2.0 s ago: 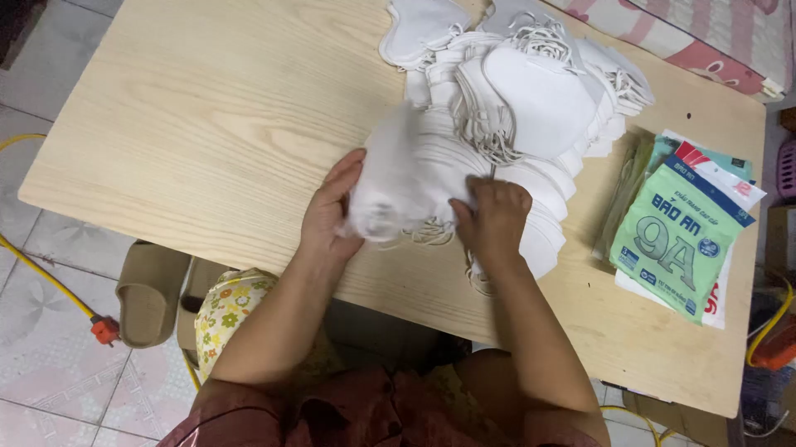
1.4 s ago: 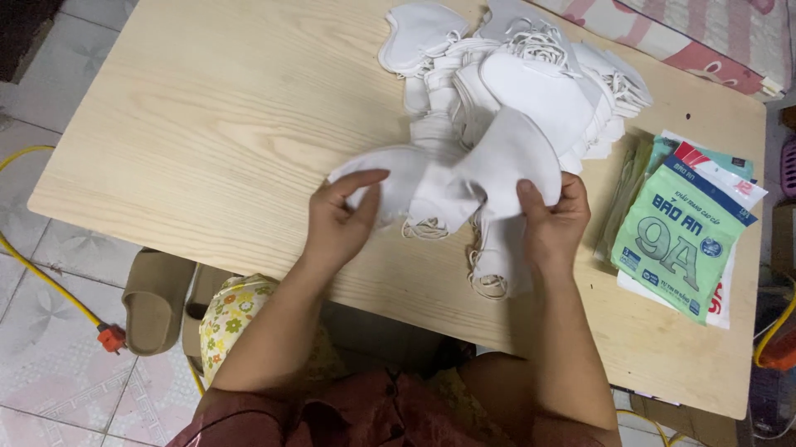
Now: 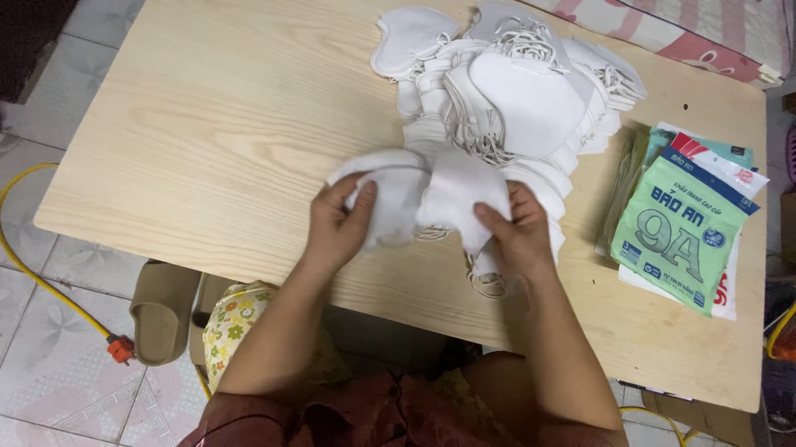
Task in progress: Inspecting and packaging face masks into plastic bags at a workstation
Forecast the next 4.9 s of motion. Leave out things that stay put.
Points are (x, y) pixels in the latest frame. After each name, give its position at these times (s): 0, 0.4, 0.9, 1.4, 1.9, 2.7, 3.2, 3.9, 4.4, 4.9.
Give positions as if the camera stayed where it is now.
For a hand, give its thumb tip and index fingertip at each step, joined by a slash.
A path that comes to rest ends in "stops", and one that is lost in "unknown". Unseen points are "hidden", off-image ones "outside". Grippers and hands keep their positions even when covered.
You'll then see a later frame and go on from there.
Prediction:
stack of white face masks: (383, 196) (418, 217) (381, 194) (368, 189) (364, 185) (417, 220) (420, 226) (420, 224) (406, 210) (402, 204)
white face mask: (463, 196) (429, 217) hidden hidden hidden hidden hidden hidden hidden hidden
white face mask: hidden hidden (447, 189) (447, 183) (464, 190) (429, 219) (428, 230) (439, 224) hidden hidden
left hand: (371, 184)/(379, 175) (388, 192)/(406, 192) (374, 182)/(385, 173) (356, 175)/(368, 166) (356, 177)/(363, 167) (383, 184)/(404, 192) (390, 189)/(406, 196) (390, 184)/(410, 189) (385, 196)/(390, 184) (376, 189)/(390, 177)
right hand: (477, 206)/(490, 192) (440, 227)/(451, 211) (456, 202)/(470, 189) (463, 199)/(477, 192) (488, 203)/(506, 169) (454, 225)/(462, 196) (455, 222)/(462, 196) (475, 211)/(478, 206) (466, 199)/(476, 180) (459, 202)/(471, 196)

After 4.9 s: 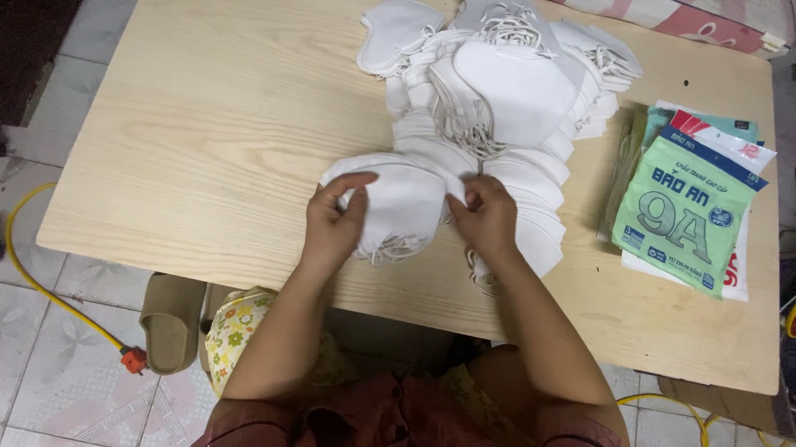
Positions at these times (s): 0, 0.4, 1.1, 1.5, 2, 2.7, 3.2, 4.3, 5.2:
stack of white face masks: (388, 202) (381, 199) (393, 212) (398, 215) (395, 216) (382, 201) (393, 212) (412, 223) (422, 222)
white face mask: (442, 168) (480, 174) hidden hidden hidden hidden hidden hidden hidden
white face mask: hidden hidden (435, 160) (443, 163) (447, 203) hidden hidden hidden hidden
white face mask: hidden hidden hidden hidden hidden hidden (436, 162) (460, 171) (429, 219)
left hand: (361, 189)/(374, 175) (372, 193)/(379, 180) (379, 192)/(382, 187) (384, 194)/(389, 189) (378, 191)/(393, 195) (363, 178)/(373, 175) (371, 187)/(382, 185) (393, 200)/(404, 200) (389, 196)/(406, 204)
right hand: (450, 196)/(462, 189) (491, 193)/(500, 186) (446, 191)/(465, 167) (451, 192)/(465, 182) (460, 209)/(467, 192) (448, 199)/(454, 186) (450, 194)/(473, 150) (504, 169)/(505, 162) (468, 205)/(468, 206)

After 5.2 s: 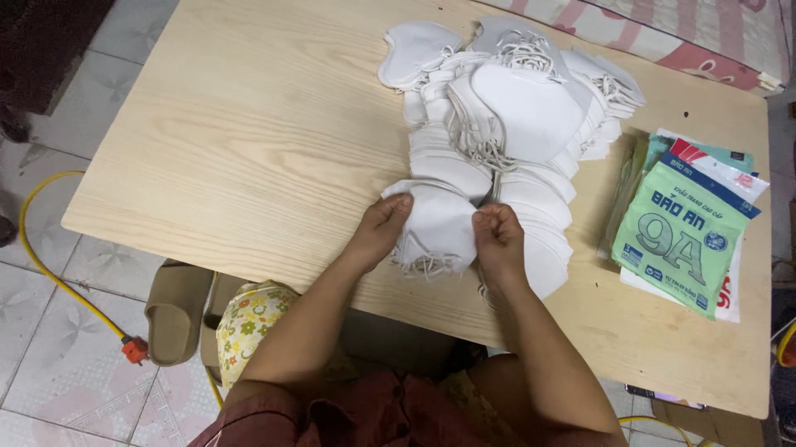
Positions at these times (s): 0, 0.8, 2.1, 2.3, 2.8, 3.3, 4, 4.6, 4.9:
stack of white face masks: (433, 226) (449, 226) (416, 230) (435, 238) (439, 231) (444, 254) (447, 247) (444, 253) (446, 245)
white face mask: hidden (532, 247) (532, 247) (532, 247) (528, 240) (462, 258) (457, 246) (448, 254) hidden
left hand: (404, 199)/(419, 208) (429, 190)/(436, 189) (388, 199)/(396, 204) (417, 204)/(425, 208) (417, 204)/(429, 200) (433, 222)/(451, 233) (435, 220)/(450, 229) (437, 232)/(449, 231) (421, 224)/(431, 222)
right hand: (478, 213)/(478, 213) (518, 275)/(547, 234) (517, 226)/(525, 219) (524, 228)/(533, 224) (555, 234)/(571, 227) (476, 240)/(482, 235) (481, 237)/(490, 234) (464, 235)/(473, 229) (522, 227)/(532, 211)

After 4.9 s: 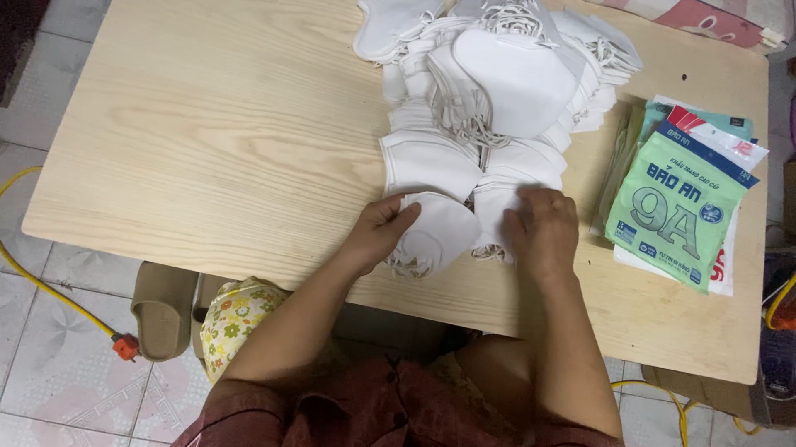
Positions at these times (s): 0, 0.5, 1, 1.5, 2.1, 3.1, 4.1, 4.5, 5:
white face mask: (500, 217) (509, 202) (445, 242) hidden hidden hidden hidden hidden hidden
white face mask: hidden hidden hidden hidden hidden (496, 211) (513, 218) (445, 234) (438, 228)
left hand: (407, 210)/(418, 207) (406, 203)/(418, 203) (420, 206)/(432, 208) (421, 204)/(430, 205) (413, 202)/(422, 198) (419, 203)/(428, 204) (415, 200)/(422, 198) (418, 200)/(427, 199) (425, 211)/(430, 198)
right hand: (512, 210)/(522, 193) (544, 196)/(553, 197) (455, 223)/(464, 217) (512, 208)/(523, 189) (541, 205)/(560, 204) (508, 208)/(519, 189) (543, 205)/(554, 199) (452, 226)/(462, 208) (446, 217)/(458, 197)

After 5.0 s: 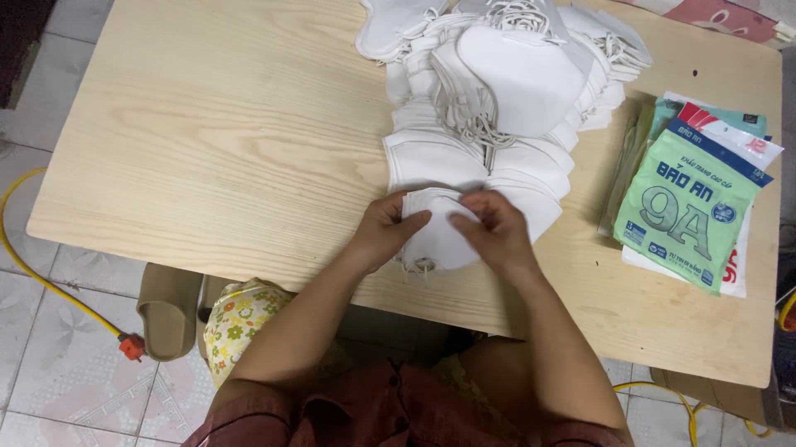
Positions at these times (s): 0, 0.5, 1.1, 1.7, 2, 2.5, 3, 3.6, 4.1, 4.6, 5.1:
white face mask: hidden (506, 214) (532, 202) (445, 225) hidden hidden hidden hidden hidden hidden hidden
white face mask: hidden hidden hidden hidden (505, 211) (533, 205) (465, 242) (464, 224) (447, 242) hidden hidden
white face mask: hidden hidden hidden hidden hidden hidden hidden hidden hidden (516, 188) (533, 222)
left hand: (428, 213)/(433, 199) (424, 213)/(441, 211) (415, 201)/(428, 191) (420, 200)/(424, 194) (417, 197)/(422, 194) (410, 190)/(417, 189) (418, 203)/(437, 202) (418, 204)/(438, 207) (428, 211)/(445, 211) (421, 204)/(436, 204) (413, 204)/(426, 202)
right hand: (449, 219)/(462, 199) (520, 209)/(539, 192) (576, 198)/(584, 198) (475, 207)/(479, 197) (510, 213)/(533, 185) (548, 204)/(568, 204) (498, 215)/(502, 209) (506, 206)/(509, 198) (472, 221)/(475, 214) (515, 204)/(536, 180) (555, 216)/(568, 211)

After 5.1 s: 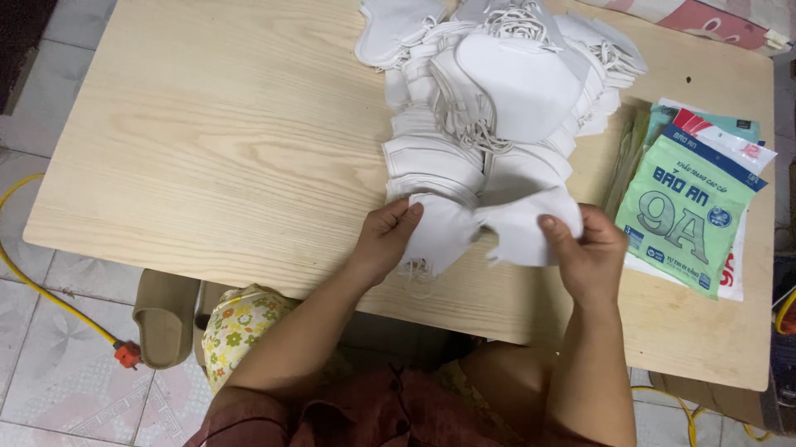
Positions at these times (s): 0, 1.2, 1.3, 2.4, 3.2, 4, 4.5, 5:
stack of white face masks: (438, 232) (442, 234) (441, 234) (441, 239) (440, 236) (440, 243) (400, 199) (426, 223)
white face mask: hidden (509, 191) (509, 199) (449, 243) hidden hidden hidden hidden
white face mask: hidden hidden hidden (519, 176) (515, 189) (450, 248) hidden hidden
white face mask: hidden hidden hidden hidden hidden (519, 184) (519, 184) (502, 180)
left hand: (410, 209)/(423, 206) (414, 210)/(425, 208) (417, 208)/(429, 205) (420, 215)/(429, 212) (418, 209)/(425, 207) (424, 212)/(432, 206) (354, 162)/(359, 148) (399, 191)/(403, 182)
right hand: (550, 220)/(563, 215) (512, 191)/(538, 168) (522, 188)/(535, 188) (487, 204)/(494, 195) (539, 190)/(548, 191) (466, 224)/(473, 218) (451, 225)/(465, 201) (522, 199)/(539, 189)

